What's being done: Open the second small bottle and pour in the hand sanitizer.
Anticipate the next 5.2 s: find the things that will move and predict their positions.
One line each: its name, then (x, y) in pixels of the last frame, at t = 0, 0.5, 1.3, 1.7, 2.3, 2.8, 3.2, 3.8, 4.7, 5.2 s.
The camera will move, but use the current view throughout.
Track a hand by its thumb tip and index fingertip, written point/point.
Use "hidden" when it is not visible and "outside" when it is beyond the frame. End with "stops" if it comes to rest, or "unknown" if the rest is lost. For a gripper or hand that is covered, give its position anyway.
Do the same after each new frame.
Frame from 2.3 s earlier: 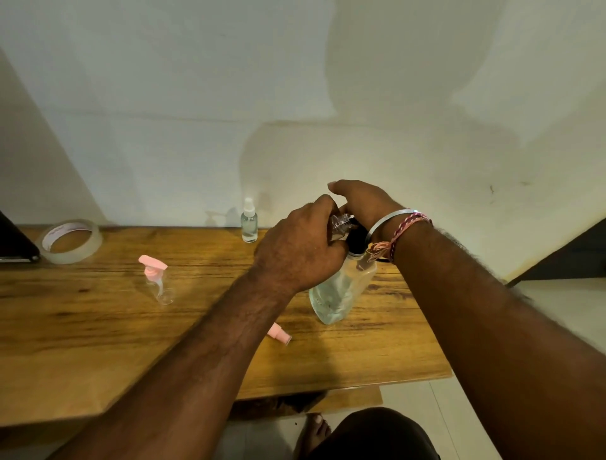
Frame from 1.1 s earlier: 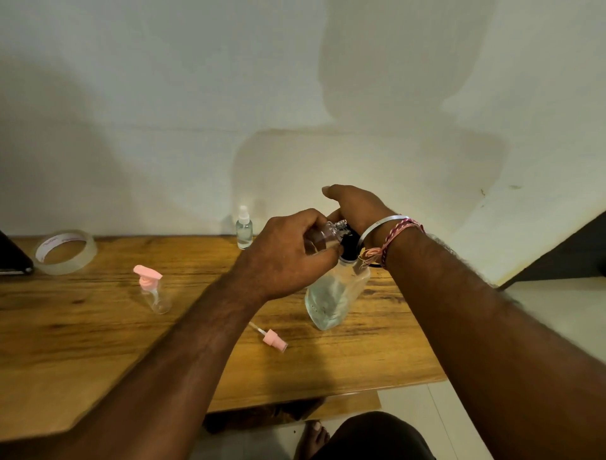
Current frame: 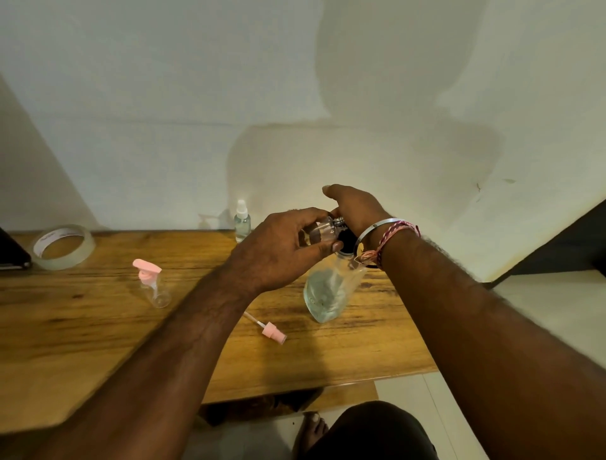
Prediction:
left hand: (337, 241)/(335, 218) (338, 236)/(335, 213) (338, 236)/(337, 215) (338, 235)/(337, 215) (339, 235)/(338, 214) (336, 236)/(334, 212) (336, 243)/(332, 218) (339, 235)/(337, 212) (337, 236)/(337, 206) (338, 242)/(338, 217)
right hand: (326, 187)/(323, 204) (324, 180)/(319, 202) (333, 171)/(325, 197) (329, 169)/(321, 195) (335, 165)/(324, 198) (334, 162)/(329, 185) (340, 170)/(331, 195) (332, 162)/(325, 193) (330, 159)/(316, 203) (335, 166)/(320, 203)

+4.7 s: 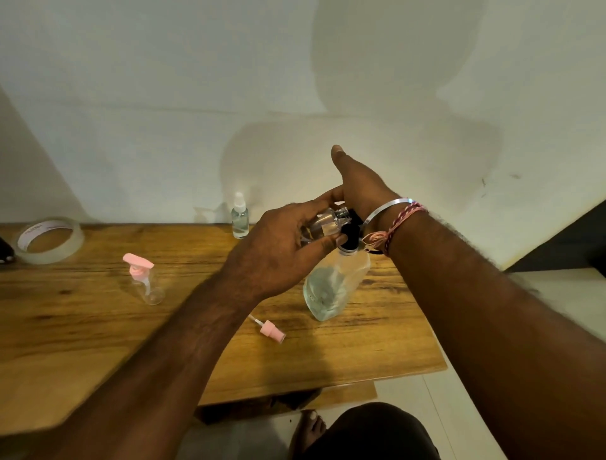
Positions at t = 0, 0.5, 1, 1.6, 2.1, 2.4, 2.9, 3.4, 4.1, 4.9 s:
left hand: (342, 231)/(342, 199) (342, 237)/(342, 211) (345, 230)/(342, 195) (344, 235)/(343, 211) (345, 230)/(342, 201) (343, 230)/(340, 203) (340, 236)/(335, 215) (340, 230)/(332, 210) (341, 234)/(333, 217) (342, 234)/(334, 218)
right hand: (335, 149)/(318, 196) (340, 157)/(323, 197) (344, 141)/(334, 173) (341, 156)/(328, 192) (347, 152)/(333, 191) (341, 150)/(331, 189) (341, 155)/(331, 186) (342, 150)/(333, 182) (347, 150)/(344, 171) (344, 156)/(328, 201)

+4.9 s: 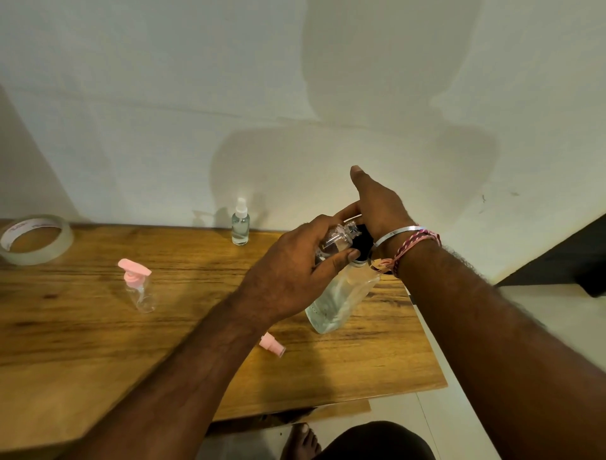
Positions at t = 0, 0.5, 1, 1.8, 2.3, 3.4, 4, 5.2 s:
left hand: (352, 249)/(343, 230) (354, 245)/(345, 221) (354, 245)/(346, 220) (357, 245)/(350, 213) (355, 246)/(346, 224) (357, 245)/(350, 216) (354, 248)/(349, 222) (355, 247)/(345, 226)
right hand: (354, 167)/(337, 212) (352, 162)/(344, 196) (347, 171)/(338, 201) (346, 164)/(334, 205) (340, 173)/(332, 204) (339, 168)/(333, 203) (337, 172)/(328, 208) (340, 174)/(332, 215)

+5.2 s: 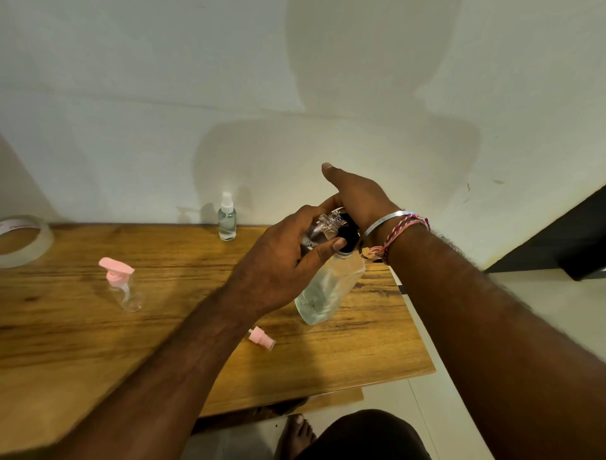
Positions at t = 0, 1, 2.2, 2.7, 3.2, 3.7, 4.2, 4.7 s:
left hand: (340, 237)/(331, 217) (341, 235)/(333, 212) (342, 236)/(335, 212) (342, 236)/(337, 210) (343, 233)/(336, 207) (341, 236)/(337, 211) (342, 234)/(337, 205) (342, 238)/(338, 213)
right hand: (324, 165)/(318, 207) (326, 162)/(320, 199) (327, 165)/(321, 196) (326, 160)/(321, 189) (324, 157)/(318, 193) (327, 162)/(322, 193) (327, 156)/(322, 187) (324, 164)/(320, 197)

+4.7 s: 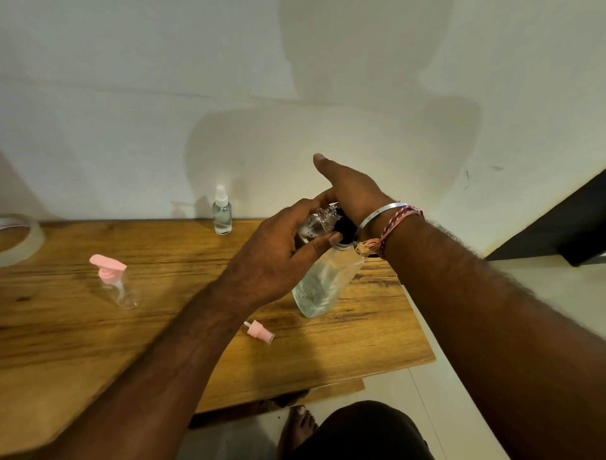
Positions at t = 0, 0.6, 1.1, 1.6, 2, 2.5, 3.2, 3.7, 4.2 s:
left hand: (338, 229)/(334, 203) (338, 226)/(332, 192) (340, 231)/(333, 203) (343, 225)/(336, 195) (338, 231)/(332, 208) (340, 226)/(333, 193) (335, 231)/(332, 203) (342, 225)/(332, 185) (337, 229)/(332, 202)
right hand: (318, 153)/(315, 187) (323, 145)/(316, 181) (318, 153)/(317, 186) (320, 146)/(316, 181) (318, 155)/(318, 185) (318, 141)/(315, 177) (311, 154)/(307, 193) (318, 140)/(317, 170) (313, 153)/(308, 191)

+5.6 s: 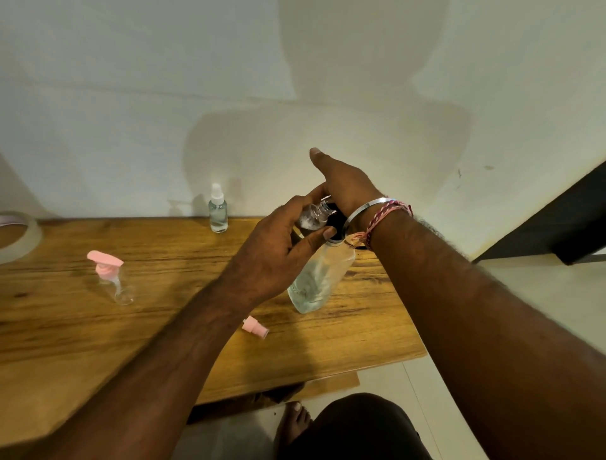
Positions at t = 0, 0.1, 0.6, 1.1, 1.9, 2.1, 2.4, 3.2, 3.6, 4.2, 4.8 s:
left hand: (331, 226)/(324, 199) (331, 224)/(326, 191) (334, 224)/(329, 197) (333, 221)/(327, 189) (335, 220)/(330, 182) (334, 221)/(329, 187) (334, 224)/(329, 196) (334, 219)/(326, 184) (331, 225)/(325, 201) (336, 218)/(330, 185) (334, 224)/(327, 202)
right hand: (312, 149)/(304, 189) (312, 145)/(308, 174) (315, 140)/(306, 178) (316, 143)/(312, 170) (313, 140)/(300, 184) (313, 146)/(306, 181) (314, 149)/(314, 173) (312, 144)/(307, 180) (316, 148)/(311, 178) (309, 138)/(309, 171) (319, 144)/(312, 183)

